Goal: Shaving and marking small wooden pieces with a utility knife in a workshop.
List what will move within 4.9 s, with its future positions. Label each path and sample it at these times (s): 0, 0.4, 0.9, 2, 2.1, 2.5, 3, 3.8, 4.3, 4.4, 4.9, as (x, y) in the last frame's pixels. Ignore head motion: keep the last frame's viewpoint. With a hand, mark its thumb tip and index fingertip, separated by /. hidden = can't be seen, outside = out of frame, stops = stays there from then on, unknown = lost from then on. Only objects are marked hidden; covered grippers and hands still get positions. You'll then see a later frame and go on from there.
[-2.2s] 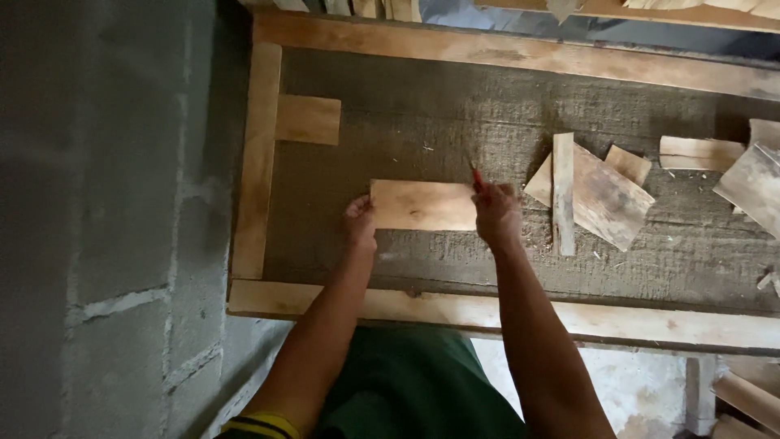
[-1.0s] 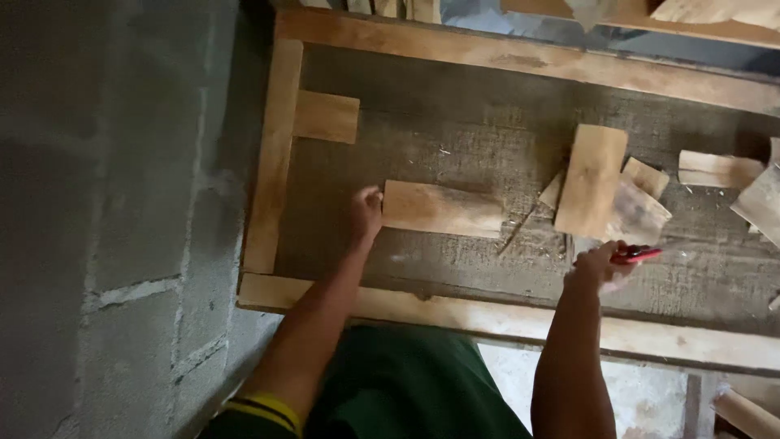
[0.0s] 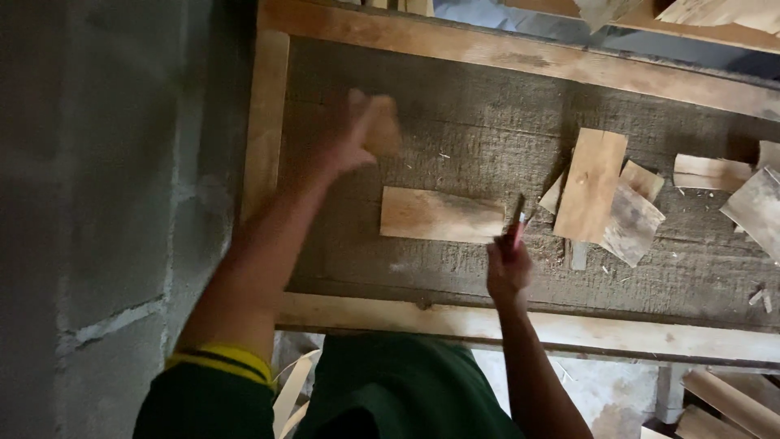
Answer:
red utility knife: (517, 229) (483, 206) (472, 196) (454, 197) (454, 197) (454, 197) (453, 195) (452, 195) stops
short tan wood piece: (369, 126) (425, 218) (422, 208) (417, 208) stops
left hand: (374, 161)/(379, 100) (431, 228)/(448, 196) (383, 211)/(379, 206) (378, 208)/(381, 201) (377, 206)/(381, 199) (377, 206)/(380, 203) (381, 209)/(382, 202) (377, 205)/(380, 203) (383, 202)/(378, 199) (386, 194)/(381, 194) (426, 219)/(423, 195)
right hand: (493, 244)/(500, 240) (452, 227)/(460, 225) (442, 215)/(456, 211) (441, 212)/(449, 210) stops

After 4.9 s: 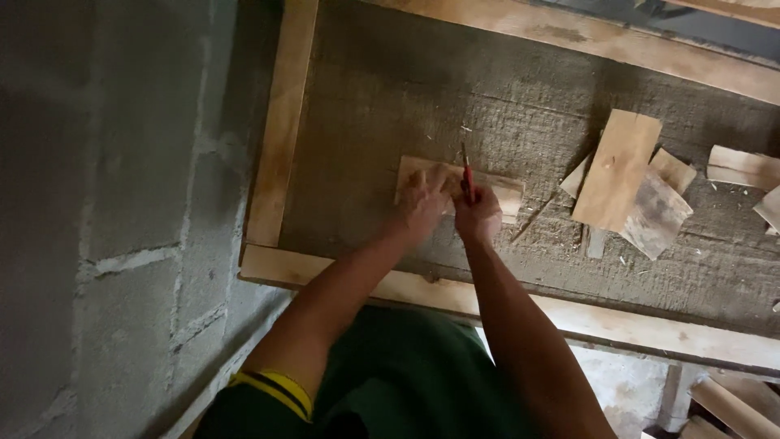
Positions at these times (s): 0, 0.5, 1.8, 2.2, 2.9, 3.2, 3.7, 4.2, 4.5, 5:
red utility knife: (468, 179) (497, 195) (475, 195) (475, 205) (471, 244) (480, 197) (476, 195) (477, 195) (479, 205) (472, 242)
left hand: (443, 196)/(442, 172) (453, 187)/(451, 164) (455, 198)/(462, 177) (458, 195)/(464, 186) (462, 193)/(466, 173) (452, 203)/(458, 195) (451, 203)/(454, 198) (457, 198)/(464, 178) (459, 189)/(462, 175) (458, 197)/(459, 175)
right hand: (456, 193)/(468, 193) (489, 209)/(496, 202) (472, 221)/(476, 189) (476, 229)/(479, 197) (471, 266)/(472, 241) (478, 220)/(486, 195) (472, 225)/(484, 193) (476, 218)/(478, 186) (478, 229)/(479, 197) (474, 261)/(467, 239)

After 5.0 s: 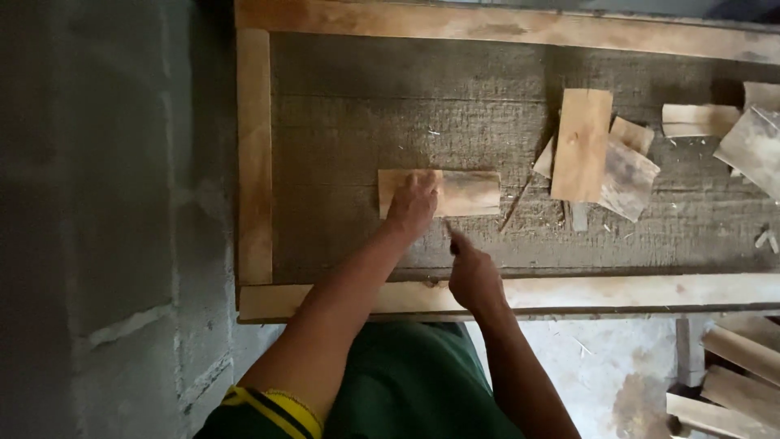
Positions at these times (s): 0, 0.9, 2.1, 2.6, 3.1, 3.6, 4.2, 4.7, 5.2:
red utility knife: (453, 239) (449, 189) (448, 195) (447, 190) (451, 218) (449, 246) (449, 195) (451, 220) (494, 219)
left hand: (435, 198)/(432, 176) (424, 201)/(427, 179) (428, 206)/(440, 177) (422, 209)/(430, 186) (427, 207)/(430, 188) (434, 203)/(433, 182) (425, 209)/(433, 196) (428, 207)/(435, 193) (431, 201)/(432, 191)
right hand: (458, 258)/(448, 237) (455, 208)/(451, 183) (451, 218)/(457, 189) (451, 217)/(448, 179) (460, 238)/(451, 201) (461, 270)/(448, 248) (451, 218)/(455, 188) (455, 247)/(451, 208) (492, 227)/(491, 229)

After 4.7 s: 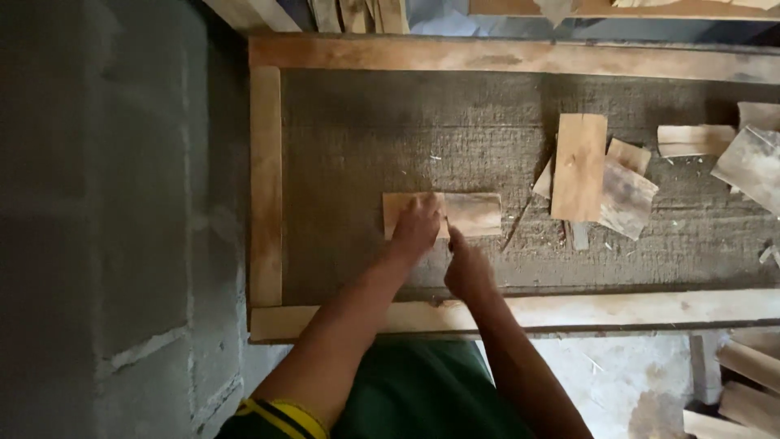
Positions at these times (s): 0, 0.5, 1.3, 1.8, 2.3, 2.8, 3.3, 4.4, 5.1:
red utility knife: (451, 237) (494, 235) (500, 191) (497, 190) (430, 194) (610, 215) (680, 266) (504, 236) (491, 217)
short tan wood piece: (414, 216) (412, 212) (408, 215) (408, 216) (401, 213) (412, 209) (408, 214) (390, 156) (390, 156)
pale weathered wood piece: (447, 215) (447, 215) (414, 215) (415, 214) hidden hidden hidden (442, 220) (451, 212)
small pale wood offcut: hidden hidden (471, 212) (470, 210) (523, 203) (560, 197) (642, 227) stops
left hand: (429, 225)/(436, 211) (432, 219)/(432, 209) (423, 225)/(433, 201) (435, 213)/(430, 196) (441, 208)/(440, 195) (442, 198)/(428, 195) (422, 231)/(438, 207) (437, 242)/(459, 223) (451, 227)/(466, 216)
right hand: (456, 263)/(451, 225) (492, 242)/(491, 245) (494, 200)/(500, 213) (490, 203)/(499, 214) (439, 221)/(440, 212) (583, 219)/(581, 226) (660, 261)/(678, 261) (501, 254)/(506, 226) (492, 234)/(490, 209)

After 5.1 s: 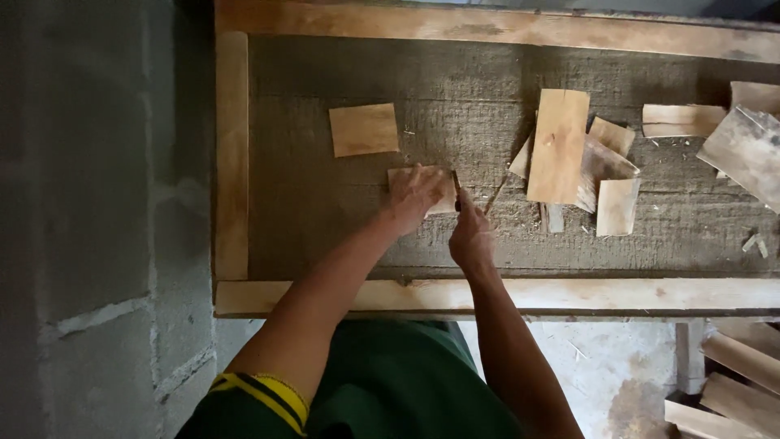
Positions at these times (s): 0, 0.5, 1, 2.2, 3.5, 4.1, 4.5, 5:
red utility knife: (458, 195) (457, 201) (467, 224) (504, 232) (543, 242) stops
long tan wood piece with a knot: (558, 146) (558, 146) (558, 146) (558, 146) (447, 138) (303, 81) (287, 59) (282, 51)
left hand: (425, 207)/(441, 196) (415, 208)/(443, 189) (422, 203)/(442, 189) (426, 208)/(444, 193) (351, 159)/(348, 152) (246, 100)/(246, 91) (235, 56)/(219, 29) (240, 59)/(229, 36)
right hand: (464, 215)/(462, 189) (468, 223)/(460, 194) (478, 252)/(464, 219) (518, 252)/(515, 255) (453, 177)/(483, 131) (338, 114)/(336, 50) (324, 86)/(315, 27) (320, 82)/(308, 14)

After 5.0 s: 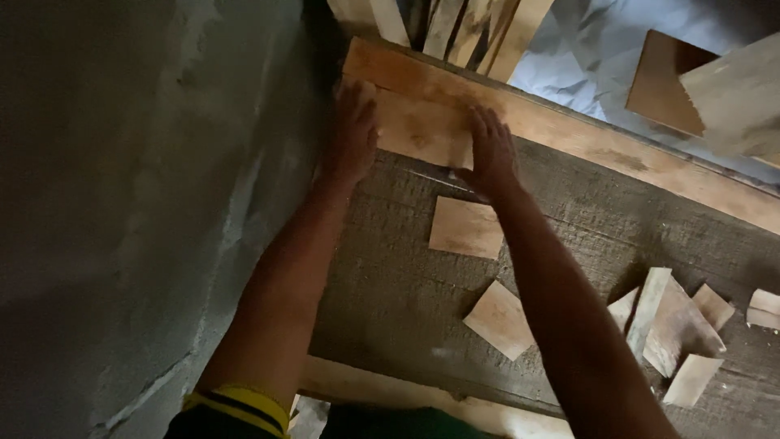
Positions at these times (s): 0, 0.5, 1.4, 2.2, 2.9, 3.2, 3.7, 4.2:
short tan wood piece: (466, 227) (466, 227) (466, 227) (453, 225) (392, 179) (391, 177) (390, 175) (397, 174)
left hand: (376, 128)/(374, 102) (377, 130)/(373, 104) (370, 126)/(368, 97) (390, 231)/(391, 215) (346, 194)/(349, 176) (360, 199)/(351, 179) (367, 205)/(354, 179) (354, 197)/(346, 171)
right hand: (452, 175)/(472, 110) (462, 182)/(494, 127) (486, 260)/(507, 202) (476, 266)/(487, 219) (410, 221)/(419, 172) (407, 215)/(417, 171) (406, 217)/(419, 172) (445, 246)/(459, 210)

